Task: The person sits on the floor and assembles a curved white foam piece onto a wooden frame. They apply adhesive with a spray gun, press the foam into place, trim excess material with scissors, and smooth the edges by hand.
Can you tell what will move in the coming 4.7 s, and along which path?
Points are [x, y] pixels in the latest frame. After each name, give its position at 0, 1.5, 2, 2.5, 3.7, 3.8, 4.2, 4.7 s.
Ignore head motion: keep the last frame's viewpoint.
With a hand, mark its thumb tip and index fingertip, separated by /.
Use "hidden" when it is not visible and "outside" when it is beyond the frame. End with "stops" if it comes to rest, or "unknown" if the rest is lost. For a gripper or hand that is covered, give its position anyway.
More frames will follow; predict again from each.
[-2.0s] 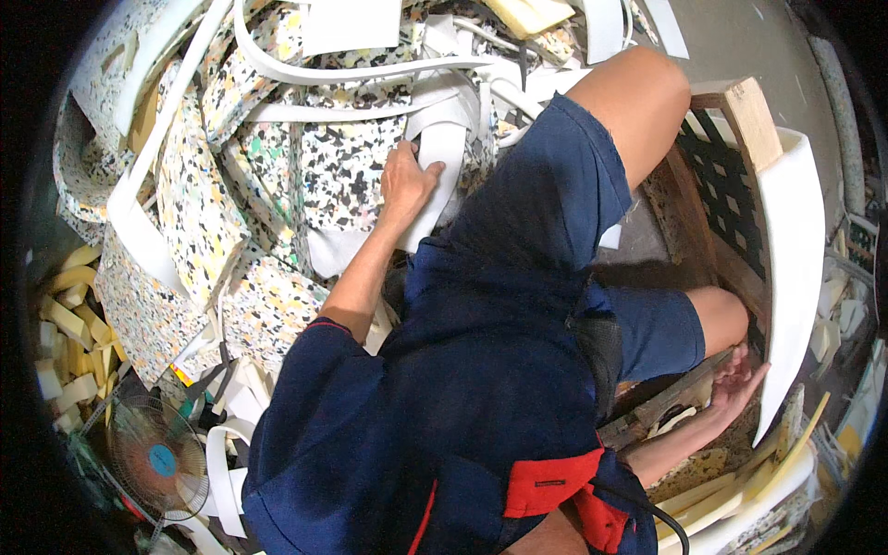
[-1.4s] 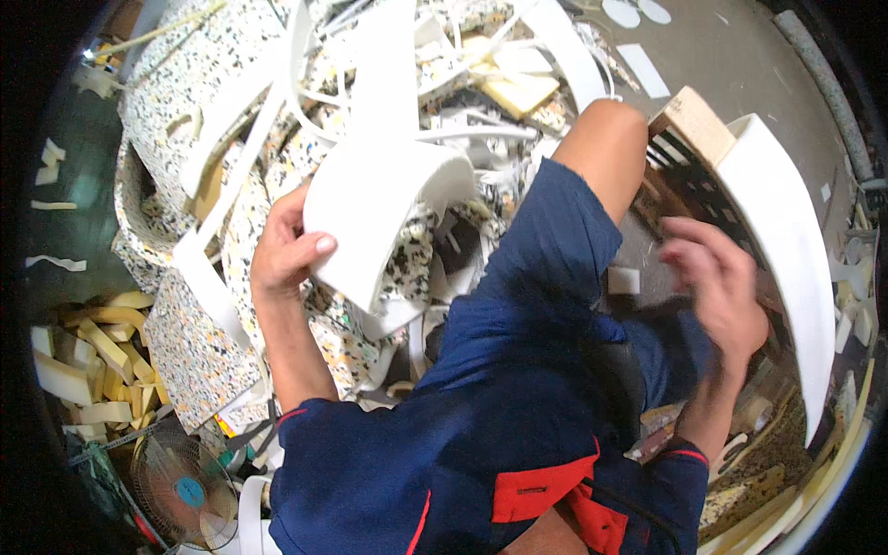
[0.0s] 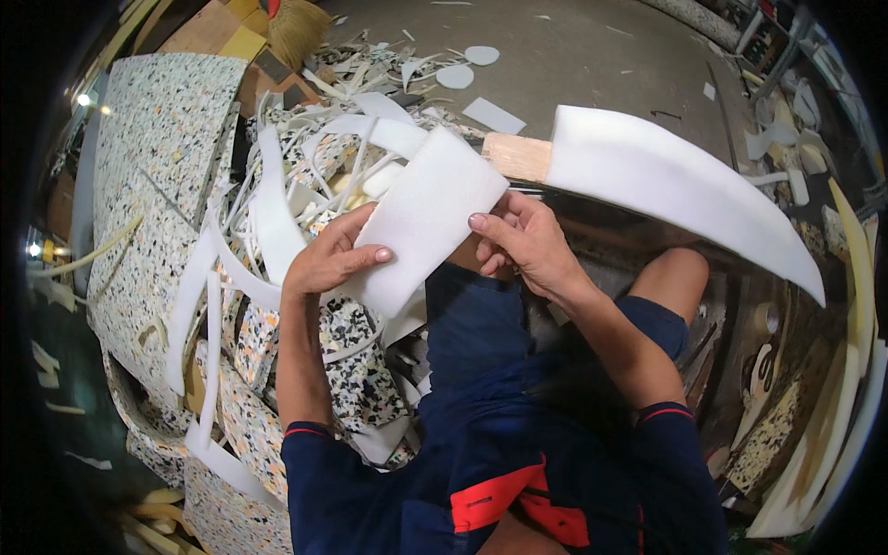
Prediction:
long white foam strip: [416, 229] [460, 137] [453, 134] [430, 139] [416, 137] [413, 140] [459, 134] [455, 130]
left hand: [391, 254]/[401, 214] [458, 124]/[473, 108] [466, 123]/[481, 108] [469, 119]/[482, 104] [533, 195]/[511, 122] [529, 195]/[508, 122] [557, 205]/[538, 123] [562, 205]/[549, 120]
right hand: [471, 217]/[467, 214] [511, 165]/[492, 186] [512, 174]/[497, 197] [511, 223]/[520, 141] [521, 236]/[519, 157] [524, 224]/[519, 149] [700, 235]/[711, 226] [762, 208]/[742, 208]

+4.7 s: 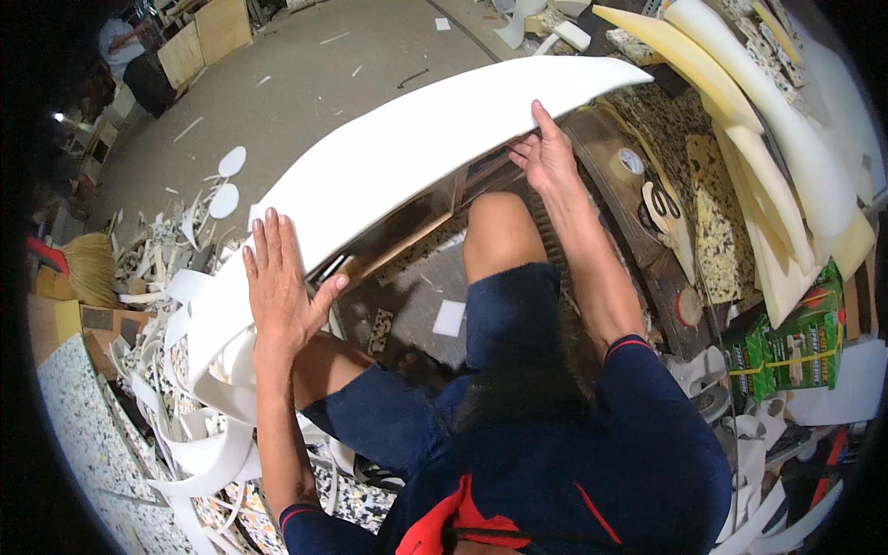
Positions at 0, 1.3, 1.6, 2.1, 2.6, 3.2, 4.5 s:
long white foam strip: [219, 308] [242, 353] [239, 344] [259, 353] [256, 345] [254, 340] [224, 458]
long knife with wooden handle: [617, 250] hidden [601, 228] [386, 424] [354, 443] [333, 415] [548, 77]
left hand: [346, 280]/[278, 220] [377, 268]/[333, 192] [349, 287]/[286, 218] [255, 389]/[281, 388] [260, 336]/[286, 327] [264, 335]/[274, 333] [264, 323]/[228, 306]
right hand: [534, 99]/[520, 112] [592, 289]/[596, 268] [607, 283]/[616, 266] [548, 435]/[514, 399] [450, 432]/[434, 392] [400, 406]/[385, 365] [580, 176]/[574, 150]

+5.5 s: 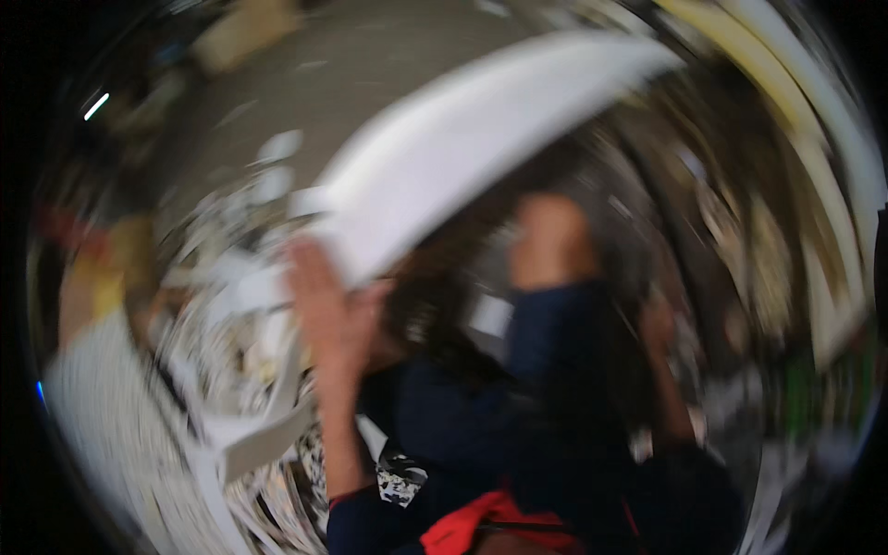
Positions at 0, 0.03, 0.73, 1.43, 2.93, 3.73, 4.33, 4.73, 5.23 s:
wooden frame with white foam padding: [472, 160] [472, 160] [472, 160] [472, 160] [472, 160] [481, 140] [433, 140] [406, 149] [384, 121]
left hand: [389, 278]/[312, 235] [386, 277]/[308, 235] [464, 241]/[415, 172] [404, 291]/[332, 232] [301, 235]/[291, 230] [450, 171]/[423, 119] [347, 226]/[326, 161] [323, 254]/[289, 195] [260, 233]/[220, 191]
right hand: [643, 290]/[654, 284] [647, 302]/[658, 299] [648, 222]/[654, 216] [583, 119]/[610, 92] [389, 288]/[380, 197] [623, 66]/[617, 77] [549, 122]/[547, 139] [530, 134]/[524, 142] outside

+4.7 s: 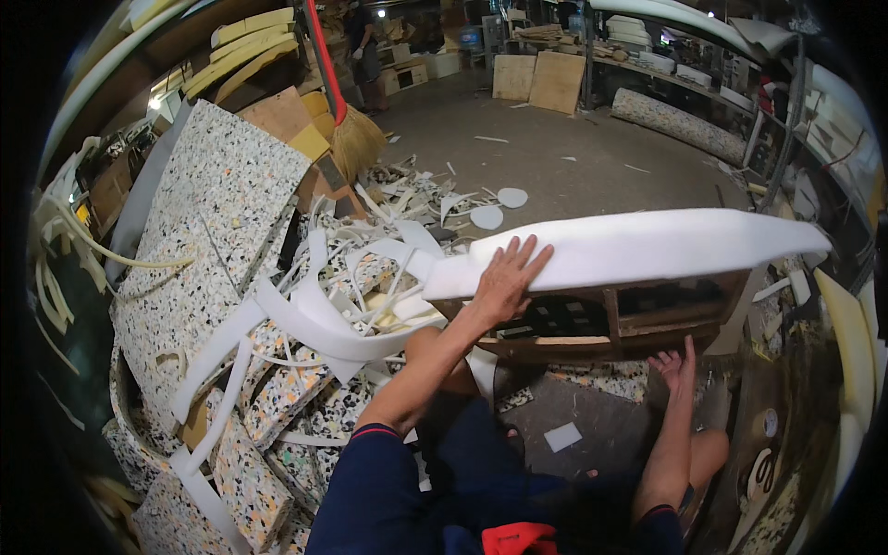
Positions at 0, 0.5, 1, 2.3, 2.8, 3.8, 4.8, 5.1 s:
wooden frame with white foam padding: [610, 284] [626, 256] [668, 255] [671, 270] [673, 274] [652, 275] [668, 274] [659, 278]
left hand: [524, 297]/[548, 246] [507, 246]/[514, 199] [564, 318]/[545, 272] [569, 277]/[544, 236] [564, 276]/[545, 234] [544, 272]/[534, 246] [544, 279]/[531, 243] [475, 295]/[476, 285]
right hand: [687, 336]/[677, 340] [746, 216]/[742, 225] [699, 278]/[726, 288] [695, 350]/[740, 350] [711, 377]/[742, 365] [666, 492]/[671, 495] [691, 484]/[703, 484] [699, 519]/[710, 519]

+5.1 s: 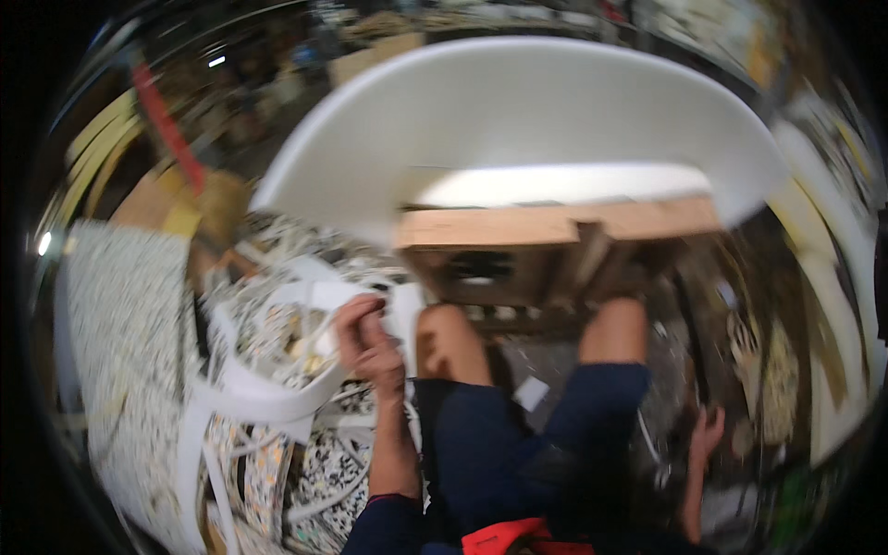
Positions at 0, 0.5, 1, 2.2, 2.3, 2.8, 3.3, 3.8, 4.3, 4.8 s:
wooden frame with white foam padding: [548, 208] [548, 208] [573, 221] [593, 223] [597, 222] [604, 224] [615, 222] [633, 220] [562, 214] [530, 216]
long knife with wooden handle: [694, 354] [754, 315] [751, 258] [733, 226] [739, 227] [739, 218] [749, 213] [756, 213] [742, 298] [520, 257]
left hand: [369, 310]/[365, 300] [572, 146]/[556, 111] [742, 115]/[747, 78] [750, 117]/[740, 108] [746, 115]/[737, 107] [746, 116]/[737, 107] [746, 115]/[738, 106] [753, 118]/[744, 109] [202, 70]/[195, 29] [345, 189]/[341, 184]
right hand: [703, 408]/[714, 402] [759, 393]/[777, 364] [767, 336]/[782, 305] [769, 296]/[775, 264] [773, 297]/[780, 266] [778, 281]/[783, 253] [789, 274]/[794, 248] [790, 277]/[797, 256] [766, 377]/[775, 349] [661, 269]/[641, 224]

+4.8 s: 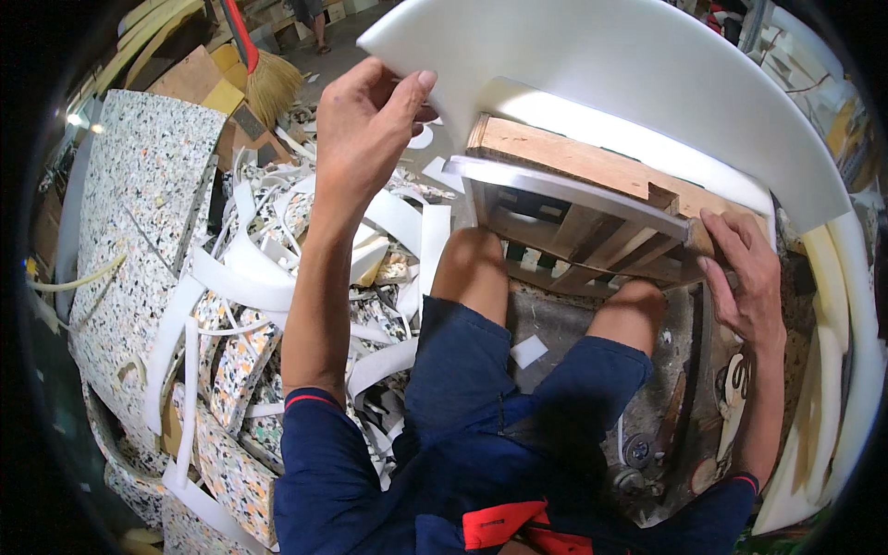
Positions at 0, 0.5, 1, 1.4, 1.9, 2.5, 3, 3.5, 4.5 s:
wooden frame with white foam padding: [610, 160] [596, 157] [603, 161] [607, 165] [595, 163] [591, 168] [606, 179] [610, 167] [549, 119]
long knife with wooden handle: [590, 196] [586, 177] [591, 168] [582, 154] [590, 140] [600, 125] [714, 230] hidden hidden
left hand: [432, 68]/[424, 68] [440, 60]/[446, 62] [433, 61]/[438, 63] [430, 66]/[429, 67] [421, 67]/[423, 66] [421, 65]/[417, 59] [361, 83]/[337, 48] [492, 191]/[485, 176] [449, 87]/[443, 82]
right hand: [710, 264]/[709, 211] [702, 240]/[696, 190] [687, 221]/[679, 173] [674, 208]/[671, 164] [679, 200]/[679, 161] [685, 194]/[685, 157] [748, 344]/[766, 311] [661, 376]/[676, 375] [687, 169]/[687, 172]

